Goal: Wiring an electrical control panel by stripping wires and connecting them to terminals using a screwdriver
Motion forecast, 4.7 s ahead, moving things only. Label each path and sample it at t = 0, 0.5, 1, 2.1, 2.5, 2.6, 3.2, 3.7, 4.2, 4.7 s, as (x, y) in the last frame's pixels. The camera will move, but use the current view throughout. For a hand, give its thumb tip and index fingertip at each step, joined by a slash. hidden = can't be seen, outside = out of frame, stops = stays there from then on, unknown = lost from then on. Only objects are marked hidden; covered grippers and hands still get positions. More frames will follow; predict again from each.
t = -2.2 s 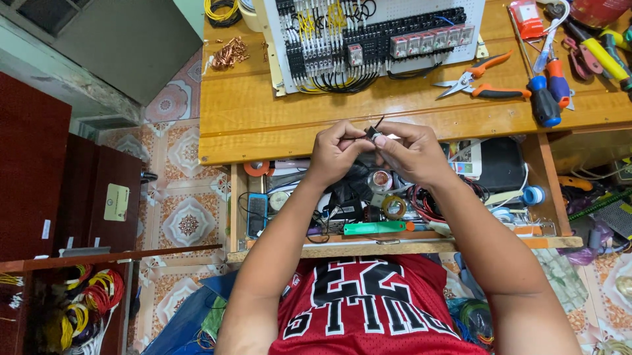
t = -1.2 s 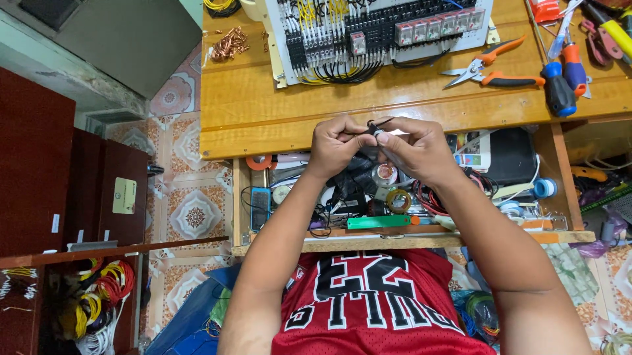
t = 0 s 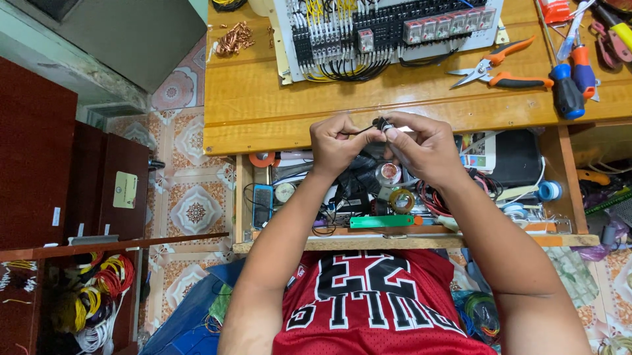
silver utility knife: (396, 146) (395, 144) (393, 140) (394, 135) (395, 137) (393, 133) (395, 138) (401, 143) (400, 136) (362, 128)
thin black wire: (365, 129) (365, 124) (362, 120) (373, 122) (371, 122) (369, 123) (365, 121) (360, 114) (340, 98) (334, 97)
left hand: (380, 131)/(357, 135) (380, 126)/(355, 133) (377, 121)/(352, 131) (371, 125)/(375, 125) (384, 122)/(379, 122) (383, 123)/(379, 124) (382, 124)/(377, 122) (379, 123)/(377, 116) (357, 105)/(353, 95) (342, 106)/(346, 99)
right hand: (390, 132)/(385, 119) (389, 126)/(387, 114) (388, 122)/(388, 98) (387, 128)/(385, 114) (386, 125)/(384, 112) (385, 125)/(384, 112) (386, 126)/(383, 110) (387, 119)/(386, 107) (384, 109)/(383, 99) (343, 110)/(337, 101)

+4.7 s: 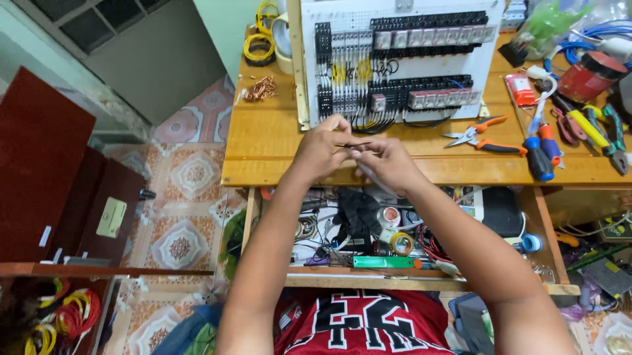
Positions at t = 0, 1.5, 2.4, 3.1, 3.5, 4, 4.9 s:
silver utility knife: (371, 174) (414, 156) (425, 167) (435, 166) (419, 187) (410, 165) (403, 167)
thin black wire: (351, 145) (276, 152) (347, 157) (384, 133) (376, 151) (355, 143) (372, 148)
left hand: (358, 152)/(362, 147) (262, 93)/(258, 85) (358, 180)/(351, 151) (398, 144)/(384, 137) (384, 152)/(391, 142) (358, 145)/(365, 136) (370, 155)/(369, 150)
right hand: (356, 156)/(351, 149) (410, 163)/(412, 159) (428, 170)/(421, 148) (434, 169)/(432, 146) (423, 187)/(417, 148) (411, 163)/(407, 128) (396, 169)/(396, 153)

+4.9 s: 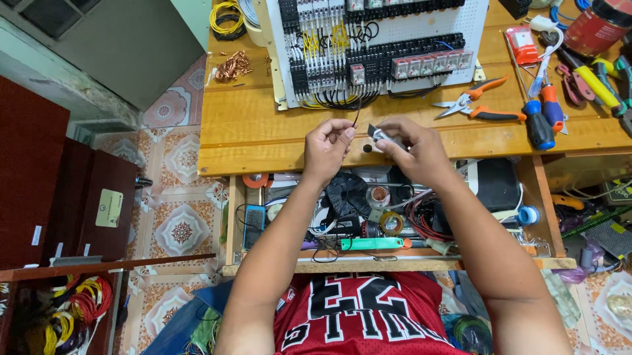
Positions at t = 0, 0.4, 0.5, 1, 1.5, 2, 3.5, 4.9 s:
silver utility knife: (387, 141) (384, 143) (383, 142) (388, 136) (389, 147) (467, 93) (393, 151) (398, 158)
thin black wire: (354, 121) (364, 123) (365, 122) (350, 125) (350, 127) (407, 119) stops
left hand: (352, 129)/(352, 125) (360, 134)/(364, 125) (359, 135)/(364, 126) (351, 128)/(352, 121) (338, 118)/(333, 114) (369, 145)/(370, 138) (370, 150)/(373, 141) (375, 156)/(378, 145)
right hand: (380, 143)/(379, 127) (371, 145)/(369, 121) (371, 144)/(369, 119) (382, 133)/(376, 115) (367, 155)/(365, 140) (442, 106)/(440, 102) (383, 151)/(381, 132) (386, 160)/(383, 138)

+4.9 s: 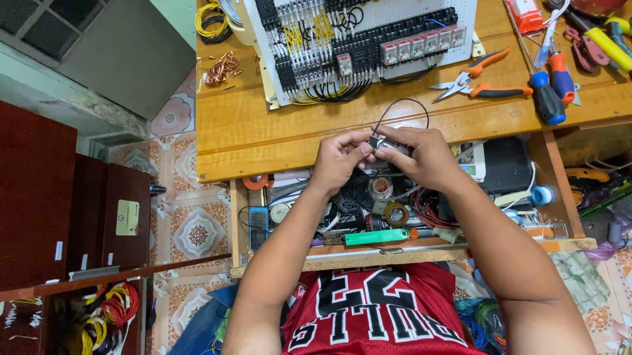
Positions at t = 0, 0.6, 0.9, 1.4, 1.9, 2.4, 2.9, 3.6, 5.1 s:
silver utility knife: (392, 147) (395, 148) (394, 148) (399, 136) (396, 138) (390, 145) (391, 144) (398, 139) (465, 122)
thin black wire: (400, 100) (402, 98) (402, 97) (386, 102) (395, 96) (396, 94) (398, 94) (395, 93) (366, 132)
left hand: (371, 146)/(373, 135) (374, 150)/(375, 136) (373, 150)/(373, 135) (387, 159)/(388, 145) (367, 143)/(370, 128) (368, 143)/(370, 131) (369, 143)/(371, 132) (377, 145)/(377, 131) (352, 126)/(355, 125)
right hand: (380, 151)/(374, 128) (384, 152)/(376, 130) (381, 151)/(374, 128) (387, 136)/(382, 117) (385, 135)/(378, 120) (376, 145)/(371, 124) (377, 145)/(372, 125) (386, 139)/(381, 122) (362, 124)/(361, 118)

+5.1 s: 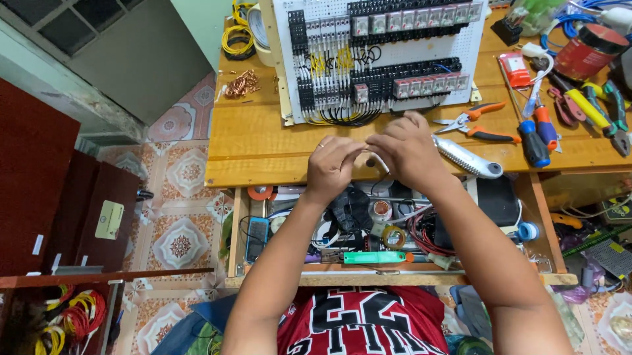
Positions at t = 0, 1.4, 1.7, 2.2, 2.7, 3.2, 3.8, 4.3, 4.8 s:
thin black wire: (375, 156) (376, 151) (381, 147) (385, 148) (373, 159) (368, 161) (366, 160) (374, 140) (353, 148)
left hand: (363, 149)/(366, 148) (365, 153)/(358, 143) (362, 150)/(362, 145) (374, 161)/(360, 133) (369, 153)/(367, 150) (362, 150)/(359, 149) (353, 144)/(347, 147) (342, 139)/(336, 142) (380, 170)/(365, 132)
right hand: (371, 149)/(371, 143) (380, 151)/(381, 147) (394, 143)/(392, 146) (397, 138)/(395, 138) (375, 151)/(376, 143) (375, 151)/(373, 152) (379, 146)/(377, 147) (396, 134)/(394, 135) (395, 138)/(393, 136)

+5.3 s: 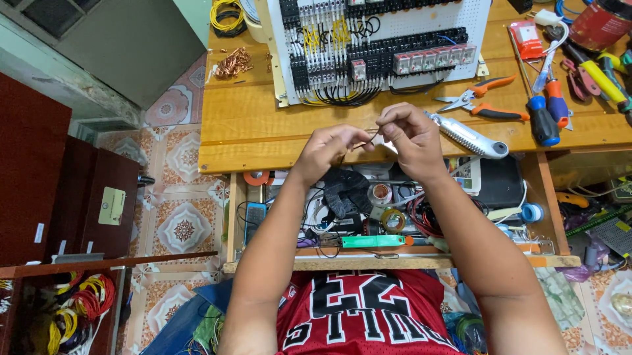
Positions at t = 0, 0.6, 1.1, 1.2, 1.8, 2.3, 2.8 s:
thin black wire: (367, 141) (367, 122) (368, 120) (369, 121) (371, 131) stops
left hand: (352, 134)/(372, 135) (355, 129)/(361, 122) (355, 125)/(361, 119) (354, 126)/(361, 120) (367, 131)/(369, 130) (372, 138)/(373, 134) (360, 131)/(362, 139)
right hand: (386, 121)/(386, 121) (369, 131)/(369, 127) (365, 136)/(366, 136) (366, 136)/(367, 136) (362, 150)/(363, 144) (376, 130)/(378, 119) (381, 125)/(379, 128)

